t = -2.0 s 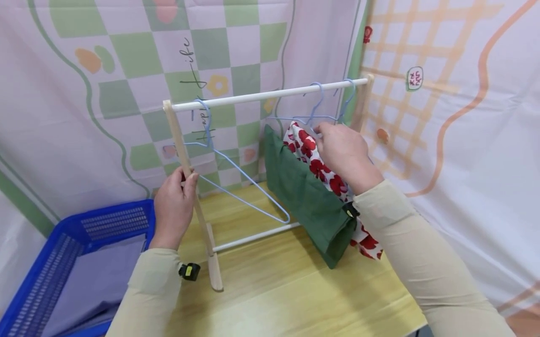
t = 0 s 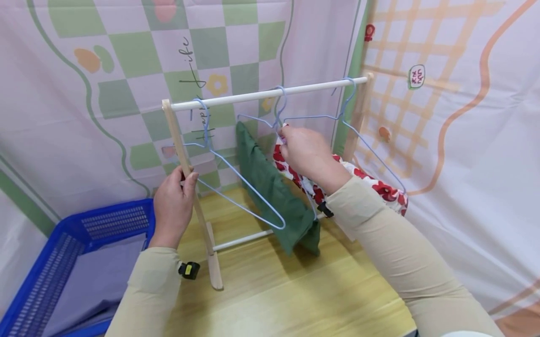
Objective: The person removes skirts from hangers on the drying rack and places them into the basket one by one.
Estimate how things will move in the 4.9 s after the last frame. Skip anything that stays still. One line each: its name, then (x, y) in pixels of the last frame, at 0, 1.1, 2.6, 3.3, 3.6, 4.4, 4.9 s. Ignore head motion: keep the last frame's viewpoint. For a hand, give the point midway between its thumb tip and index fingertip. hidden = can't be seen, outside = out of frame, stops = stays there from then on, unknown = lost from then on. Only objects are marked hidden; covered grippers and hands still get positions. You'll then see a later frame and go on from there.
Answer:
green skirt: (275, 193) (264, 199) (260, 210) (263, 210) (262, 208) stops
light blue wire hanger: (275, 146) (261, 151) (252, 155) (254, 156) (253, 155) stops
left hand: (205, 171) (205, 171) (204, 170) (203, 168) (192, 171) (227, 213) (248, 220)
right hand: (292, 141) (275, 142) (260, 142) stops

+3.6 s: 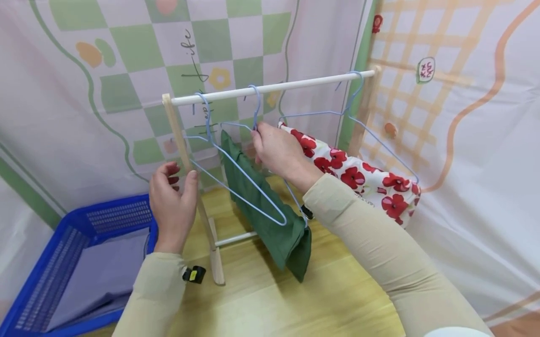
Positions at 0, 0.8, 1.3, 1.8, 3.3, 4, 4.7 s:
green skirt: (266, 206) (263, 205) (262, 206) (262, 206) (258, 209) stops
left hand: (196, 168) (231, 210) (251, 217) (257, 219) (243, 209) (233, 206) (236, 207)
right hand: (264, 138) (261, 139) (261, 139) (261, 139) (261, 139) (262, 137) (274, 131)

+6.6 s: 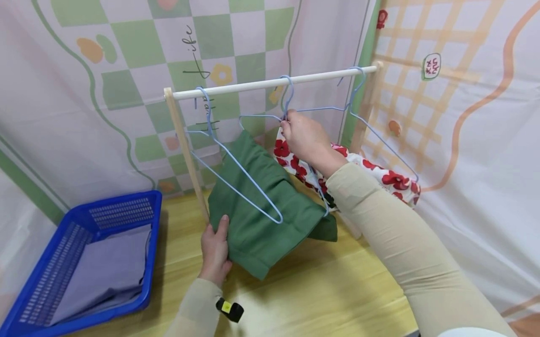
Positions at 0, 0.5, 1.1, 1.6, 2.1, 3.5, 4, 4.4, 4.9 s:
green skirt: (264, 207) (265, 208) (265, 211) (268, 212) (268, 212) (258, 214) stops
light blue wire hanger: (283, 144) (286, 144) (287, 144) (292, 143) (293, 143) stops
left hand: (236, 213) (235, 216) (232, 219) (231, 222) (228, 225) (209, 226) (203, 227) stops
right hand: (294, 125) (298, 123) (299, 122) (304, 122) stops

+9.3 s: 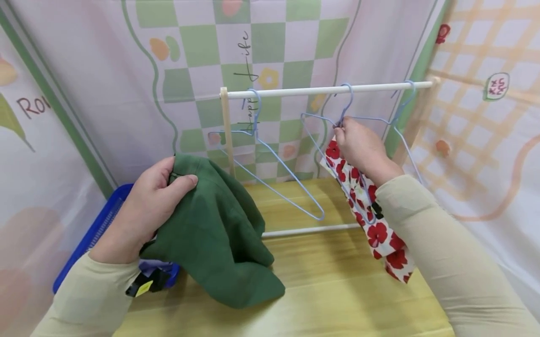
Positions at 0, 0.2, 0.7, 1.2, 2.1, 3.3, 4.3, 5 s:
green skirt: (214, 232) (213, 232) (207, 222) (205, 225) (205, 230) (207, 236) (200, 234) (199, 231)
left hand: (206, 177) (205, 176) (192, 149) (199, 151) (203, 160) (197, 161) (191, 150) (188, 144)

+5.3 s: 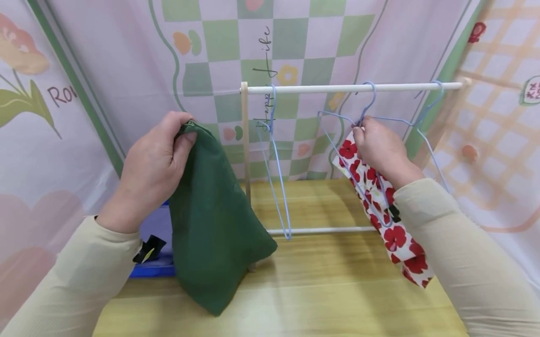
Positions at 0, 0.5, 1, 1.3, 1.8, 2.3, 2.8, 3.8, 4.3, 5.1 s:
green skirt: (215, 219) (209, 218) (203, 207) (196, 211) (187, 219) (191, 205) (193, 196) (184, 163) (162, 180) (150, 203)
left hand: (208, 129) (207, 122) (210, 112) (212, 108) (201, 118) (205, 121) (202, 121) (173, 97) (134, 117) (102, 149)

